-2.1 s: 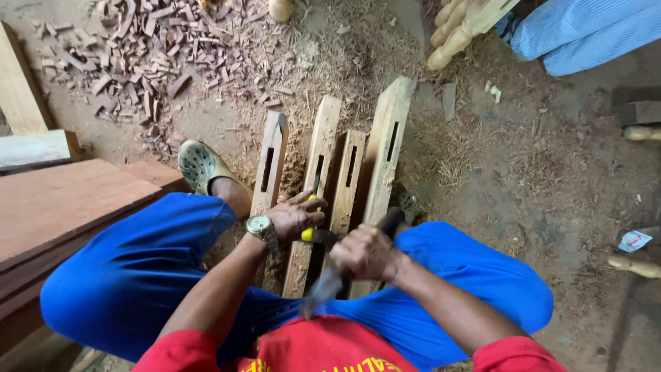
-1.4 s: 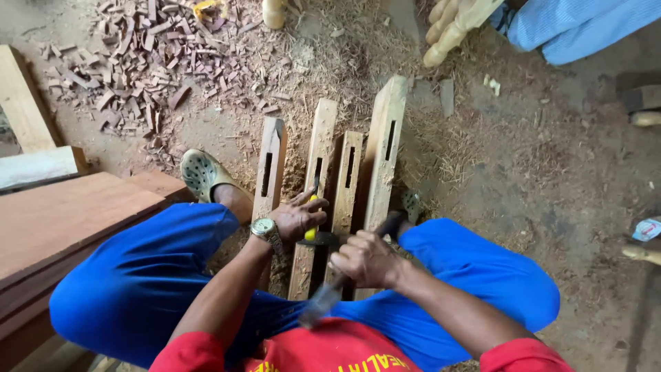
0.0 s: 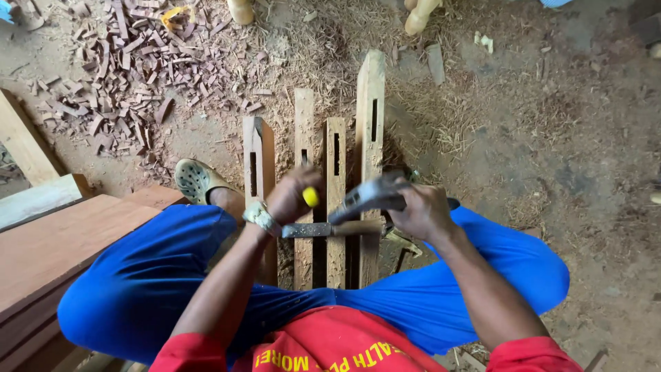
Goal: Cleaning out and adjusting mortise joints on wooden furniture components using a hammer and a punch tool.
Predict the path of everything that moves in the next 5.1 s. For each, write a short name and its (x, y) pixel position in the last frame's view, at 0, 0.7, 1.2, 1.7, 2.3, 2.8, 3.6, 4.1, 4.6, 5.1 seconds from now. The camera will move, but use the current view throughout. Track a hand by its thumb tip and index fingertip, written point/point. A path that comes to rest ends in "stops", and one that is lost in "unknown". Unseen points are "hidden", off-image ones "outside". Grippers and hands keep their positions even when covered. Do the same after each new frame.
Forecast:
claw hammer with dark handle: (384, 194) (356, 257) (350, 230) (354, 259) (339, 204) (356, 174) (325, 157) (328, 171) (350, 157) (364, 152)
yellow-handled punch tool: (309, 190) (314, 209) (316, 201) (313, 206) (307, 181) (286, 142) (301, 155) (303, 166) (304, 177) (286, 131)
left hand: (311, 192)/(319, 185) (323, 225)/(324, 215) (319, 214)/(325, 197) (311, 215)/(322, 202) (311, 193)/(324, 172) (311, 132)/(299, 141) (320, 151)/(313, 151) (330, 145)/(325, 149) (321, 170)/(312, 175) (298, 116)/(295, 129)
right hand: (386, 199)/(392, 191) (351, 250)/(368, 246) (366, 228)/(373, 223) (353, 237)/(361, 233) (358, 220)/(358, 204) (345, 197)/(362, 186) (332, 185)/(342, 177) (344, 192)/(349, 179) (344, 181)/(359, 176) (351, 176)/(365, 172)

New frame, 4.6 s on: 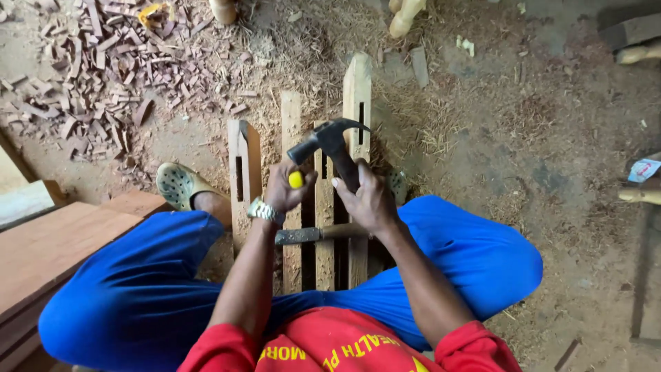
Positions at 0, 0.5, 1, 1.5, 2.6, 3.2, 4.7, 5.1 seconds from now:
claw hammer with dark handle: (342, 160) (356, 155) (357, 166) (361, 164) (328, 168) (348, 161) (358, 164) (359, 168)
yellow-handled punch tool: (295, 180) (276, 133) (277, 104) (299, 145) hidden (282, 118) (279, 122) (296, 150)
left hand: (312, 173)/(304, 178) (288, 118)/(285, 131) (300, 97)/(292, 112) (315, 151)/(308, 142) (322, 146)/(313, 144) (283, 108)/(294, 114) (303, 115)/(292, 119) (317, 145)/(310, 143)

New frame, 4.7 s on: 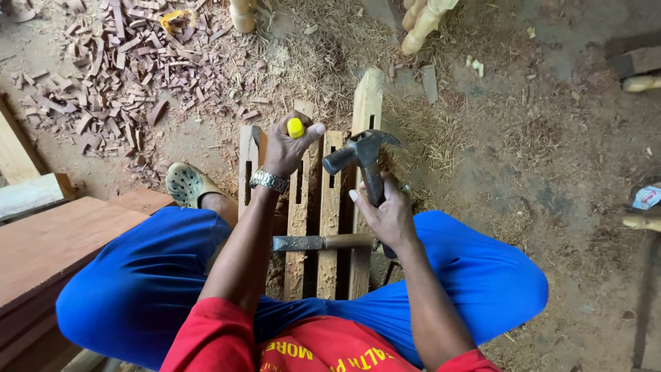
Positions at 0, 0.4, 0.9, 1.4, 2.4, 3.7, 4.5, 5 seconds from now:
claw hammer with dark handle: (371, 178) (374, 182) (339, 182) (337, 186) (370, 174) (392, 179) (353, 102) (337, 133)
yellow-handled punch tool: (295, 131) (309, 159) hidden hidden (299, 97) (287, 122) (302, 134) (304, 141)
left hand: (320, 126)/(308, 129) (331, 156)/(324, 153) (316, 164)/(316, 153) (316, 151)/(318, 154) (317, 94)/(313, 105) (308, 114)/(294, 116) (322, 133)/(310, 140) (319, 142)/(314, 139)
right hand: (354, 194)/(367, 187) (352, 198)/(367, 189) (335, 199)/(350, 191) (341, 199)/(352, 193) (355, 196)/(369, 194) (375, 204)/(382, 187) (343, 140)/(370, 102) (338, 172)/(351, 127)

